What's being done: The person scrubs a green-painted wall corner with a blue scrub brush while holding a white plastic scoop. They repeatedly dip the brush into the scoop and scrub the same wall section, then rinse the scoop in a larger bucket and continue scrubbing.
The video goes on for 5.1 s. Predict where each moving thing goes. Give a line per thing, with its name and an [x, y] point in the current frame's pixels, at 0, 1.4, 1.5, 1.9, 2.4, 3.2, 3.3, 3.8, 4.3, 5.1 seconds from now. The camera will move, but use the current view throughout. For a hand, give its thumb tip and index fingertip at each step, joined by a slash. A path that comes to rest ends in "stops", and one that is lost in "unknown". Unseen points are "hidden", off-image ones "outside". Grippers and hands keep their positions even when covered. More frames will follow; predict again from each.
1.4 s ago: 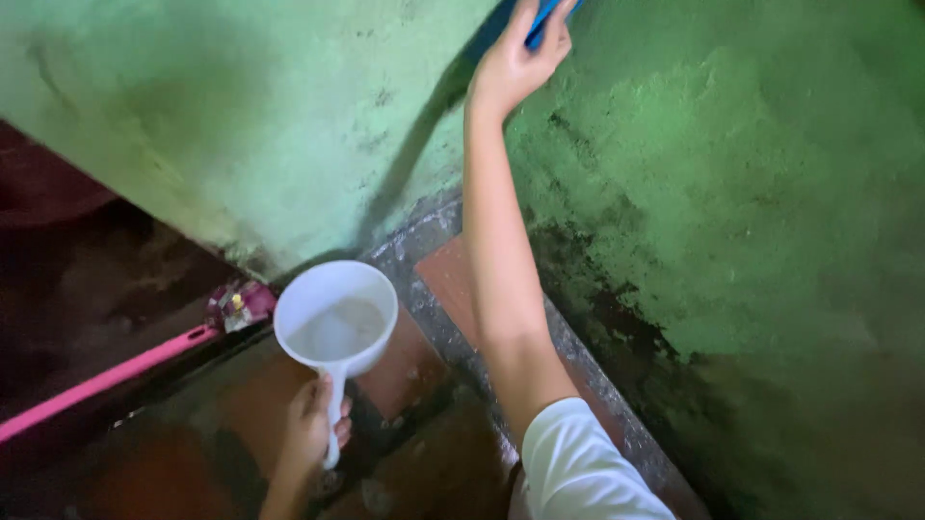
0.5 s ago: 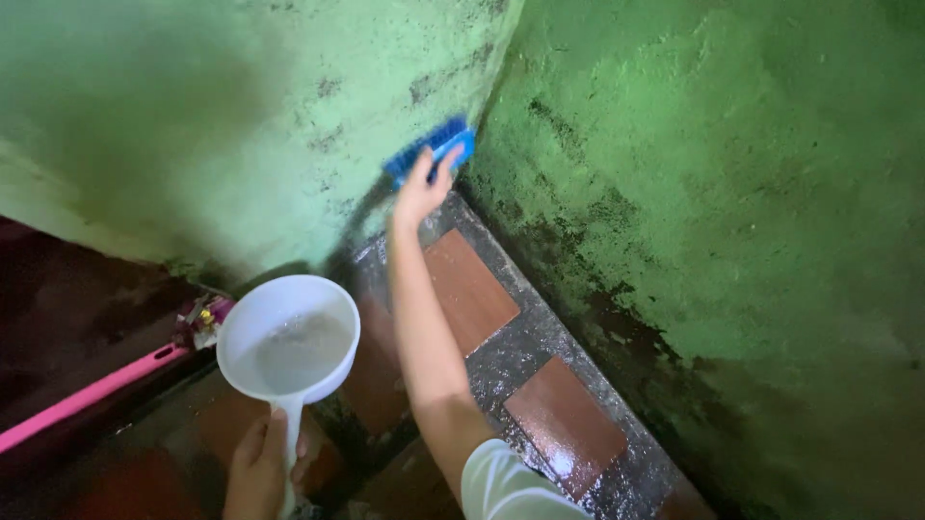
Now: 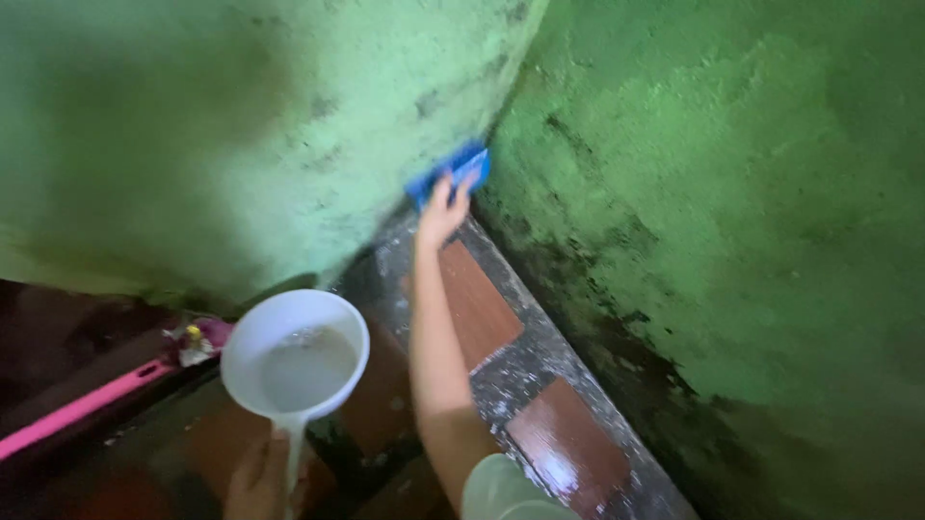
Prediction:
blue scrub brush: [449, 175] [333, 188] [362, 206] [391, 220] [332, 250] [321, 273] [336, 274] [280, 295] [330, 277] [370, 254]
white plastic scoop: [295, 358] [257, 392] [253, 398] [253, 396] [213, 423] [163, 465] [169, 459] [138, 470] [146, 474] [179, 449]
left hand: [283, 428]/[306, 449] [240, 475]/[269, 491] [234, 480]/[260, 482] [238, 476]/[263, 505] [200, 514]/outside outside outside outside outside outside
right hand: [448, 179]/[480, 173] [307, 210]/[372, 181] [349, 216]/[401, 199] [386, 221]/[424, 213] [318, 260]/[362, 236] [311, 278]/[355, 260] [330, 279]/[370, 261] [266, 306]/[316, 280] [332, 275]/[369, 262] [367, 260]/[399, 253]

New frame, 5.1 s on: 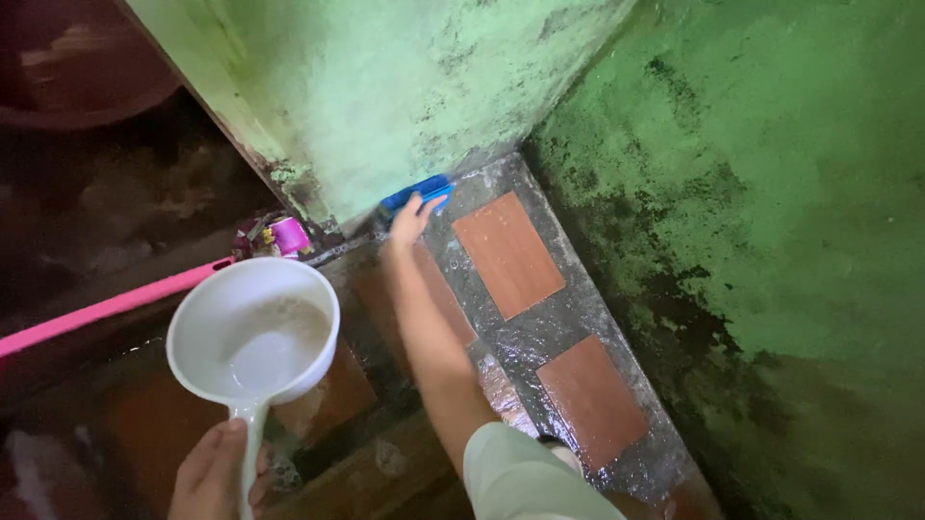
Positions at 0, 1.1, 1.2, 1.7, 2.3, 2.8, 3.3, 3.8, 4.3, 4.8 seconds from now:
blue scrub brush: [418, 195] [403, 210] [364, 238] [366, 231] [374, 243] [421, 211] [419, 208] [416, 209] [381, 222] [369, 225]
white plastic scoop: [253, 335] [222, 324] [238, 323] [232, 321] [256, 343] [300, 343] [281, 317] [256, 322] [295, 303] [299, 291]
left hand: [239, 422]/[265, 431] [217, 414]/[238, 421] [227, 409]/[252, 418] [226, 406]/[251, 420] [249, 450]/[258, 442] [277, 416]/[293, 424] [269, 396]/[279, 401] [248, 399]/[262, 414] [283, 375]/[294, 393] [288, 362]/[301, 385]
right hand: [416, 199]/[444, 199] [409, 204]/[431, 205] [368, 233]/[385, 230] [371, 228]/[390, 226] [395, 248]/[367, 244] [427, 219]/[402, 222] [432, 215]/[399, 224] [422, 217]/[393, 223] [399, 239]/[373, 234] [380, 246]/[365, 240]

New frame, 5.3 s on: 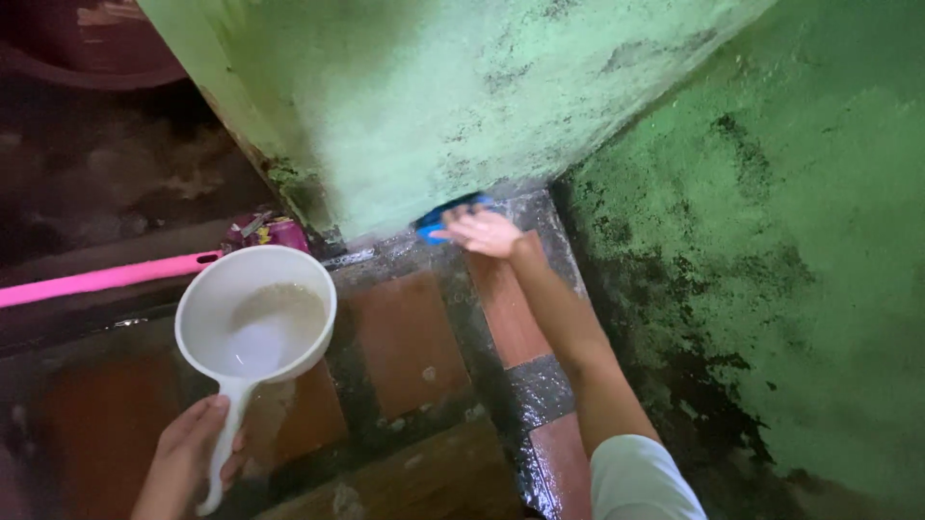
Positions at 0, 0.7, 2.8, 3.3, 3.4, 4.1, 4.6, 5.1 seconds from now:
blue scrub brush: [452, 220] [479, 221] [437, 212] [527, 185] [505, 197] [451, 239] [378, 244] [378, 247]
white plastic scoop: [256, 318] [265, 324] hidden hidden hidden [286, 311] [232, 334] [254, 333]
left hand: [229, 402]/[237, 419] [232, 412]/[243, 440] unknown
right hand: [471, 221]/[428, 229] [496, 231]/[460, 225] [444, 206]/[459, 217] [549, 176]/[550, 193] [524, 190]/[525, 204] [461, 237]/[454, 224] [364, 250]/[342, 252] [370, 257]/[343, 256]

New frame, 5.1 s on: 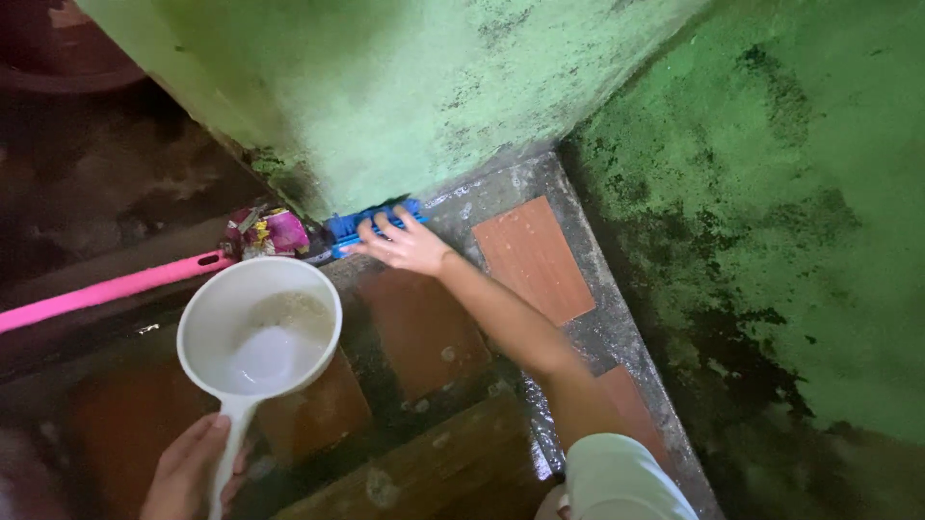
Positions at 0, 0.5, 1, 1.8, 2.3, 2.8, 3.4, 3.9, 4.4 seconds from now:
blue scrub brush: [376, 228] [415, 214] [406, 207] [347, 133] [524, 57] [548, 243] [550, 297] [534, 291] [535, 290]
white plastic scoop: [260, 331] [265, 318] [277, 331] [382, 312] [405, 309] [481, 296] [461, 283] [457, 308] [713, 110]
left hand: [227, 417]/[246, 429] [231, 412]/[245, 426] [248, 421]/[263, 442] [361, 382]/[370, 403] [379, 386]/[384, 399] [456, 363]/[452, 378] [460, 355]/[459, 361] [456, 358]/[458, 374] [645, 161]/[646, 189]
right hand: [369, 240]/[340, 242] [425, 229]/[383, 232] [410, 220]/[375, 233] [346, 147]/[284, 164] [482, 94]/[537, 50] [532, 250]/[551, 215] [518, 265]/[541, 247] [504, 299]/[541, 274] [506, 307]/[541, 279]

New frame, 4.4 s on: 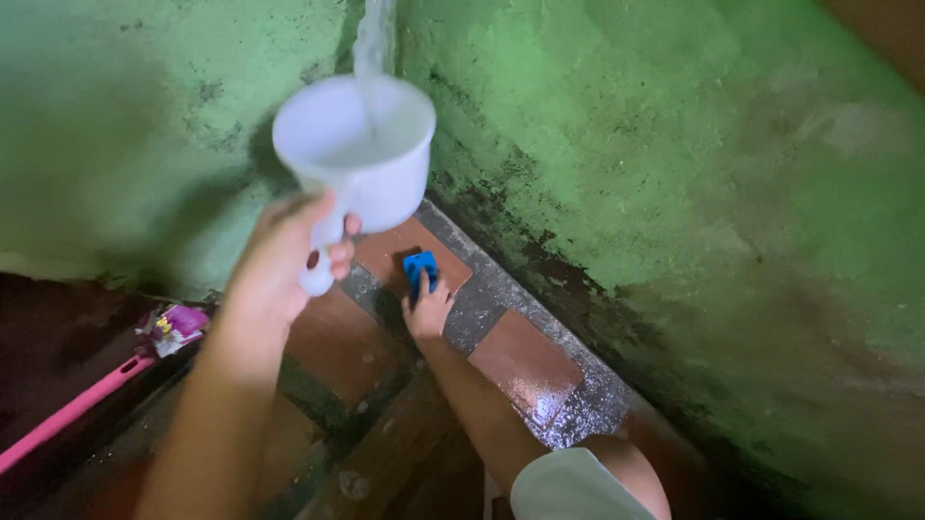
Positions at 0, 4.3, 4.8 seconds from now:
blue scrub brush: [422, 276] [334, 198] [351, 179]
right hand: [406, 298]/[423, 266] [325, 196]/[335, 189] [340, 169]/[363, 171]

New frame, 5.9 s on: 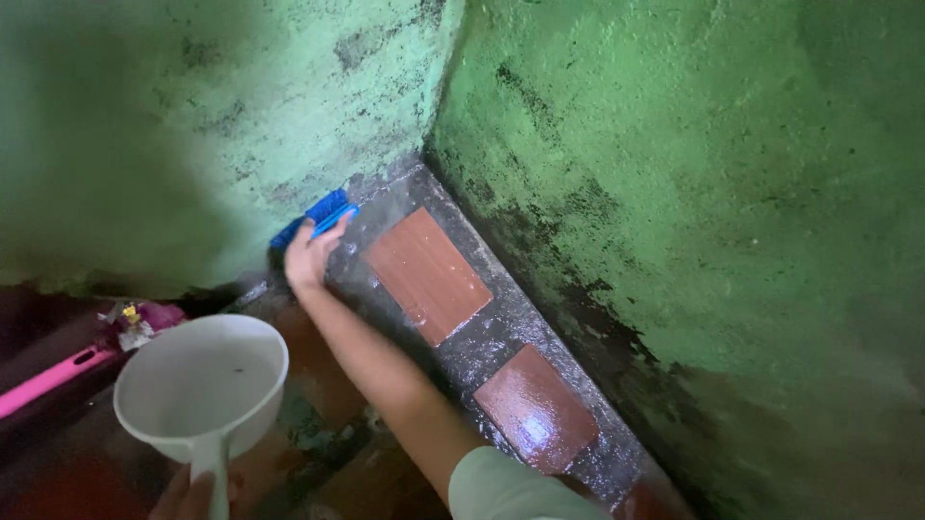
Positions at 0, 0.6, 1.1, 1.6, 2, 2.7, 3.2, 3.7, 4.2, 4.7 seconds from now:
blue scrub brush: [314, 221] [419, 253] [417, 264] [414, 275] stops
white plastic scoop: [202, 386] [254, 352] [415, 290] [596, 457] outside outside outside outside hidden hidden
left hand: [205, 462]/[226, 457] [250, 429]/[268, 426] [411, 358]/[409, 354] outside outside outside outside outside unknown
right hand: [313, 221]/[354, 211] [396, 268]/[425, 230] [497, 296]/[497, 293] [649, 517]/[653, 504] outside outside outside outside unknown

